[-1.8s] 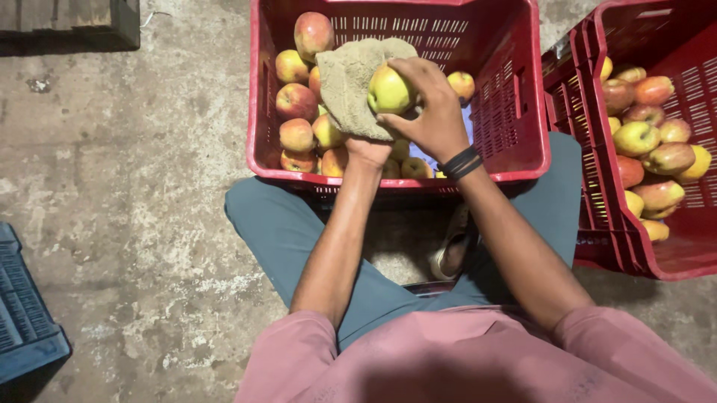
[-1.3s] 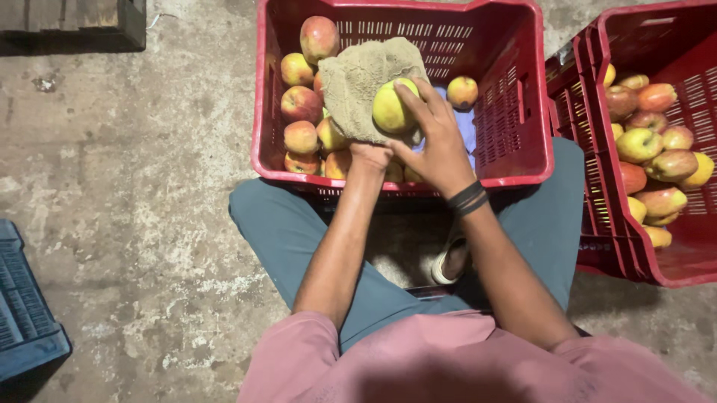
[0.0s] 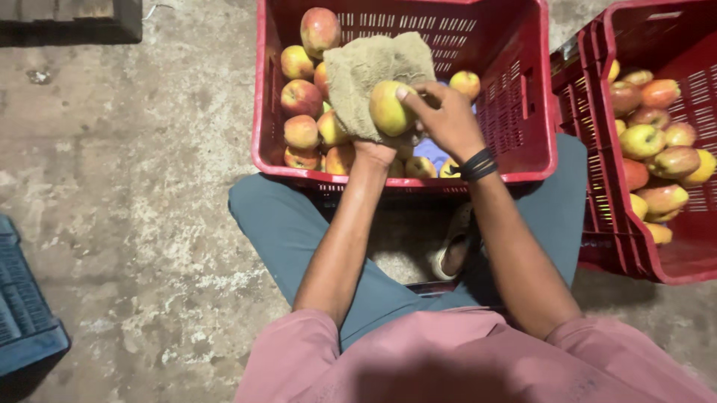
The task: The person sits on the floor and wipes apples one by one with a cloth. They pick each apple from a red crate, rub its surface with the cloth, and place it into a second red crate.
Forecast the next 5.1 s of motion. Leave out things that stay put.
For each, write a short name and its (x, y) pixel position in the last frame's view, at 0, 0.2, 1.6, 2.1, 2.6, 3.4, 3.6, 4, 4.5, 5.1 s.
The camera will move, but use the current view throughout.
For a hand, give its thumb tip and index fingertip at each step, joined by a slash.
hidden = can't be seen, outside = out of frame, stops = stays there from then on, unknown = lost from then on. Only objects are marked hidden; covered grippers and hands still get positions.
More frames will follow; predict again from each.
beige cloth: (370, 78) (356, 81) (365, 83) (369, 84) (369, 85) (375, 84) (379, 81) (387, 88) (394, 81) (387, 85)
yellow-green apple: (392, 107) (384, 99) (395, 115) (389, 106) (397, 101) (408, 91) (401, 104) (421, 82) (406, 112) (402, 110)
left hand: (348, 96)/(388, 84) (343, 94)/(371, 73) (347, 96)/(372, 75) (351, 96)/(376, 76) (353, 95)/(389, 79) (348, 96)/(374, 73) (346, 99)/(378, 79) (356, 99)/(387, 78) (352, 104)/(389, 85) (352, 102)/(385, 85)
right hand: (400, 100)/(404, 97) (403, 92)/(414, 64) (404, 148)/(396, 88) (394, 133)/(397, 65) (395, 126)/(407, 80) (398, 120)/(410, 66) (411, 124)/(417, 85) (421, 107)/(442, 54) (411, 140)/(420, 86) (407, 137)/(411, 78)

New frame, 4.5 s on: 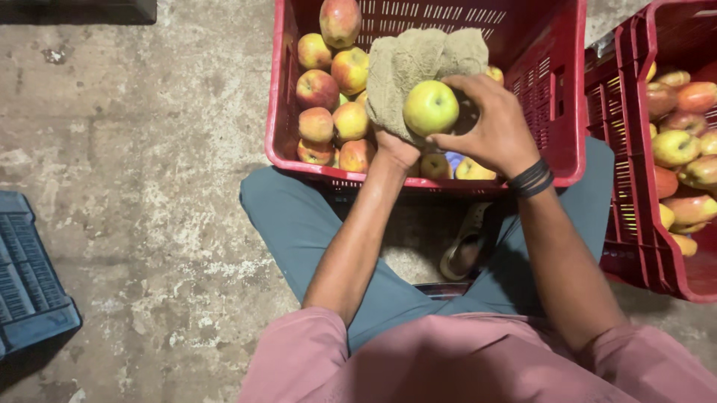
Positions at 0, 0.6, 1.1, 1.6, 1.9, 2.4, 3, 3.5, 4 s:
beige cloth: (417, 73) (409, 77) (405, 74) (400, 75) (402, 74) (395, 70) (400, 86) (388, 87) (384, 82)
yellow-green apple: (431, 109) (427, 106) (414, 106) (421, 97) (426, 104) (424, 101) (476, 74) (711, 132) (661, 98)
left hand: (371, 95)/(412, 77) (373, 93)/(408, 77) (373, 93)/(412, 79) (371, 89)/(406, 73) (371, 89)/(404, 73) (362, 86)/(394, 66) (366, 86)/(398, 66) (351, 87)/(375, 66) (348, 91)/(373, 67)
right hand: (434, 138)/(447, 81) (429, 134)/(438, 72) (416, 129)/(430, 81) (421, 120)/(430, 77) (426, 133)/(427, 76) (423, 116)/(440, 66) (450, 104)/(493, 55) (701, 114)/outside (617, 59)/(636, 46)

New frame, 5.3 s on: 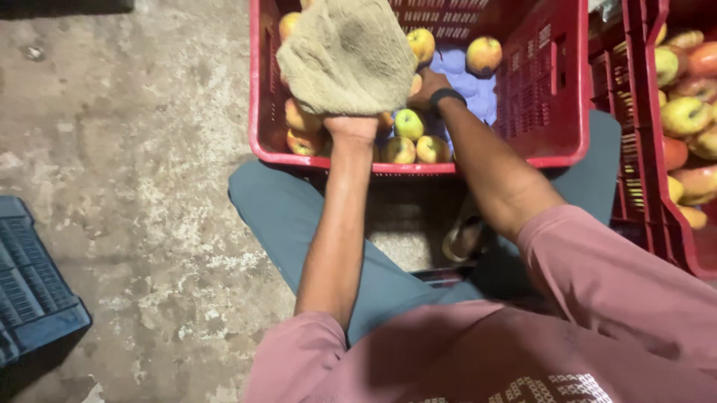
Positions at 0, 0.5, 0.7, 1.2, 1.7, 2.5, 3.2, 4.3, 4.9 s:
beige cloth: (347, 58) (369, 75) (372, 73) (390, 64) (389, 71) (379, 58) (388, 63) (377, 74) (379, 74)
yellow apple with red blush: (412, 85) (428, 21) (393, 91) (408, 100) (413, 99) (395, 93) (406, 102) (406, 99) (406, 80)
left hand: (320, 81)/(341, 53) (325, 74)/(350, 43) (334, 75)/(363, 51) (356, 74)/(387, 56) (353, 84)/(385, 62) (352, 83)/(395, 61) (358, 89)/(394, 69) (354, 89)/(387, 61) (356, 86)/(386, 58)
right hand: (404, 103)/(417, 77) (416, 53)/outside (416, 92)/(421, 35) (416, 97)/(410, 81) (406, 116)/(417, 79) (403, 91)/(418, 104) (393, 93)/(405, 78) (396, 122)/(403, 60) (407, 121)/(427, 49)

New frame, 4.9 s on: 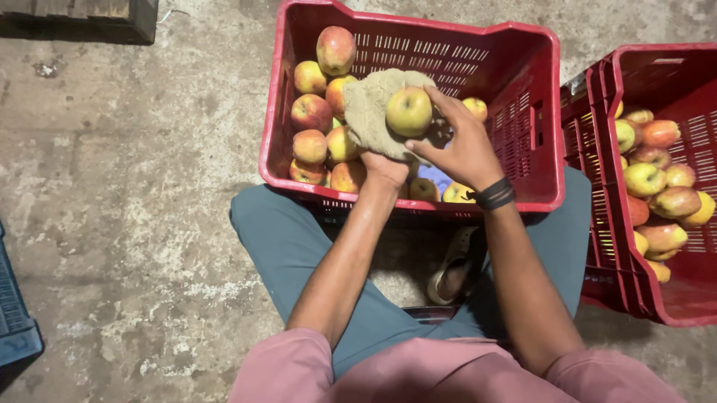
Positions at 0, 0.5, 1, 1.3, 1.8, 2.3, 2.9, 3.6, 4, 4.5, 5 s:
beige cloth: (381, 110) (405, 100) (396, 107) stops
yellow apple with red blush: (409, 112) (413, 134) (423, 130) (421, 124) (420, 130) (412, 125) (419, 122) (425, 110) (425, 128) (423, 122) (427, 120)
left hand: (360, 118)/(388, 97) (369, 118)/(405, 105) (383, 117)/(408, 110) (371, 119)/(400, 106) (375, 118)/(403, 106) (366, 117)/(402, 105) (370, 117)/(406, 104) (372, 120)/(405, 106) (368, 119)/(395, 101) (367, 117)/(403, 97) (370, 120)/(396, 102)
right hand: (408, 147)/(428, 88) (424, 117)/(418, 133) (408, 137)/(426, 107) (418, 145)/(445, 95) (417, 134)/(428, 111) (417, 127)/(422, 129) (416, 141)/(429, 101) (412, 120)/(432, 89) (425, 145)/(423, 94) (404, 142)/(438, 96) (410, 149)/(418, 95)

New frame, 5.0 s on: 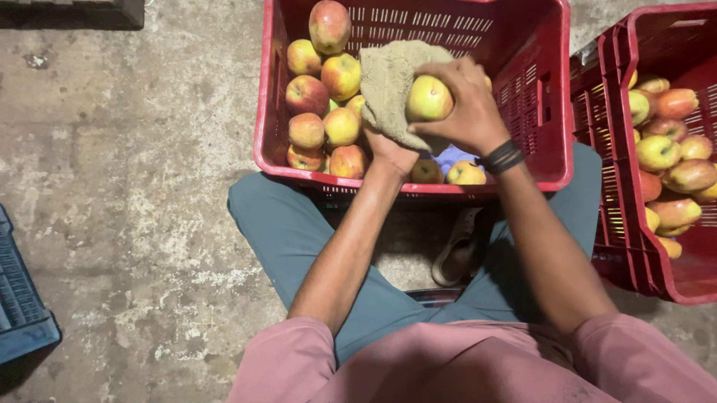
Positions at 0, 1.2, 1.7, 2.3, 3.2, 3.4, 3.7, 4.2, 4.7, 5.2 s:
beige cloth: (399, 87) (389, 86) (383, 91) (401, 96) (384, 85) (363, 77) (359, 74) (369, 79) (371, 81) (387, 98)
yellow apple with red blush: (429, 100) (414, 104) (416, 96) (529, 72) (676, 107) stops
small yellow-green apple: hidden hidden hidden hidden (411, 146) (411, 146) (409, 146) (407, 147) (405, 148) (478, 65)
left hand: (370, 99)/(398, 79) (358, 96)/(390, 76) (358, 96)/(385, 73) (356, 97)/(386, 74) (339, 97)/(368, 68) (320, 95)/(356, 62) (319, 96)/(352, 65) (327, 90)/(360, 61) (331, 85)/(362, 57) (347, 91)/(375, 64)
right hand: (412, 131)/(420, 72) (415, 111)/(412, 77) (404, 128)/(413, 81) (507, 93)/(546, 52) (519, 84)/(519, 71) (407, 137)/(399, 110) (378, 172)/(374, 160) (393, 163)/(380, 134) (411, 159)/(395, 129) (453, 87)/(487, 42)

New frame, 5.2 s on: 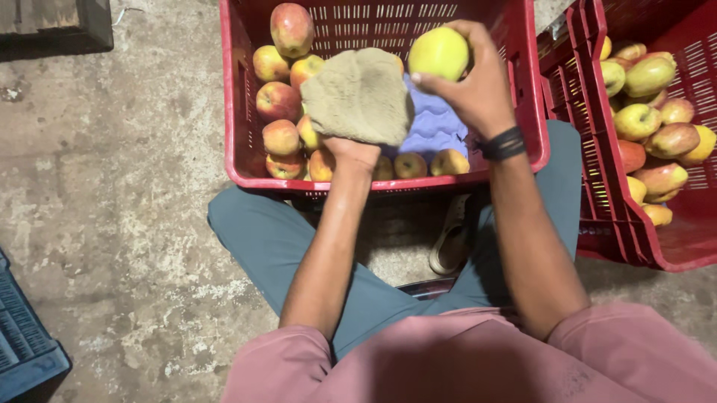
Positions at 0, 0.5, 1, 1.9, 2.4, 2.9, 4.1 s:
beige cloth: (358, 97) (370, 102) (377, 92) (360, 98) stops
small yellow-green apple: (438, 56) (394, 118) (395, 126) (391, 110) (389, 124) (391, 110) (392, 104)
left hand: (318, 95)/(342, 65) (345, 103)/(370, 83) (344, 105)/(375, 88) (335, 104)/(362, 81) (341, 107)/(371, 89) (335, 104)/(358, 79) (336, 101)/(359, 76)
right hand: (417, 81)/(447, 32) (392, 137)/(395, 89) (396, 115)/(393, 127) (393, 106)/(397, 79) (385, 128)/(389, 91) (381, 134)/(387, 81) (396, 79)/(407, 71)

